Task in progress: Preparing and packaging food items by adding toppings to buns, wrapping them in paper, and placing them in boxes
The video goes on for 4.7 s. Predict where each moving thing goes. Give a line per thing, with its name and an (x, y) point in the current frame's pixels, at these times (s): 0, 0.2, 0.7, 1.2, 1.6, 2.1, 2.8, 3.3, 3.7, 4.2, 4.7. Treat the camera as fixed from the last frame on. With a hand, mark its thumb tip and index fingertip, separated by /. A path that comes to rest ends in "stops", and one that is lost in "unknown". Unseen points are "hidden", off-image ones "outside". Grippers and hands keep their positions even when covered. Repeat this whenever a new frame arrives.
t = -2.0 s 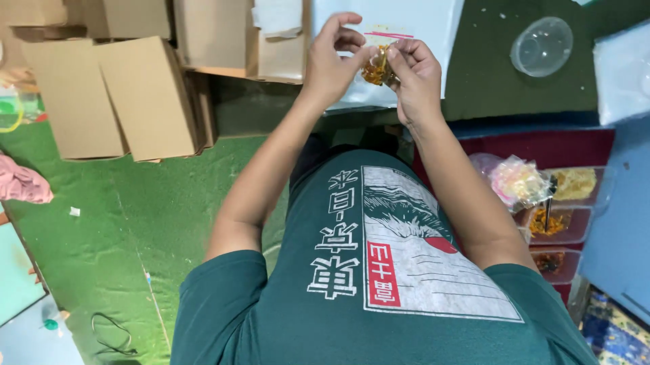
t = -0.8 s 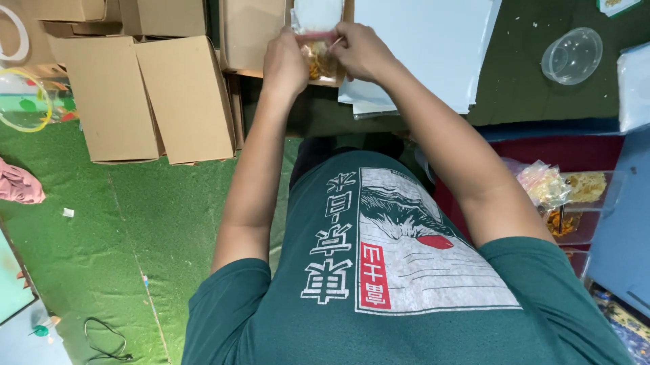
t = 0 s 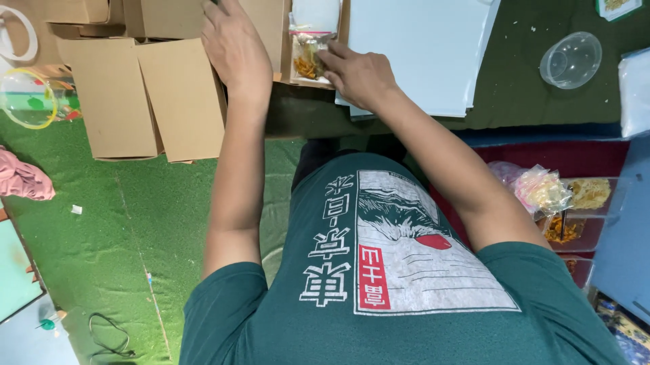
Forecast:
brown cardboard food box: (307, 41) (308, 39) (317, 39) (312, 38) (306, 39) (306, 46) (309, 43) (312, 30) (307, 38) (271, 82) (266, 85)
left hand: (225, 28)/outside (222, 24)/(226, 6) (317, 47)/outside (335, 78)/(336, 26) (337, 70)/(325, 38) (312, 82)/(316, 73) (330, 94)/(318, 78) (340, 67)/(319, 60) (333, 82)/(312, 69) (302, 115)/(282, 105) (357, 92)/(352, 69)
right hand: (327, 72)/(320, 51) (333, 72)/(330, 55) (351, 71)/(347, 44) (349, 67)/(344, 37) (345, 70)/(340, 45) (340, 84)/(335, 52) (339, 82)/(336, 46) (344, 74)/(333, 46) (341, 88)/(333, 59) (343, 96)/(335, 79) (434, 99)/(433, 94)

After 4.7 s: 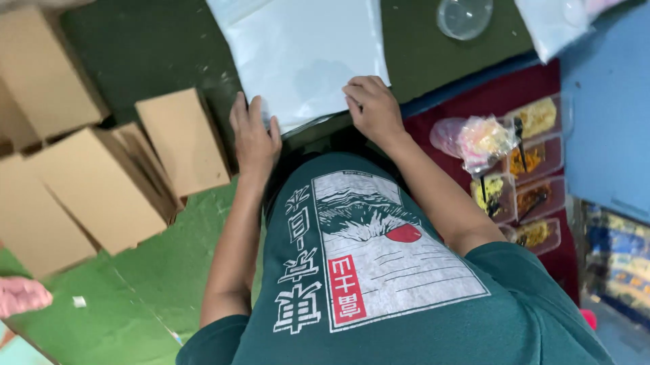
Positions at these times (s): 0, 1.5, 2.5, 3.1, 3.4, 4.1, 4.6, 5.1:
empty clear plastic bowl: (464, 14) hidden (476, 31) stops
left hand: (272, 116)/(257, 98) (399, 184)/(395, 181) (468, 61)/(498, 5) (554, 104)/(566, 81) (519, 228)/(520, 227) (449, 229)/(448, 226) (460, 206)/(465, 197) (521, 230)/(530, 221)
right hand: (347, 98)/(344, 93) (434, 219)/(436, 219) (482, 239)/(486, 236) (487, 250)/(485, 254) (502, 285)/(506, 285) (496, 296)/(498, 294) (497, 280)/(499, 284) (537, 288)/(555, 287)

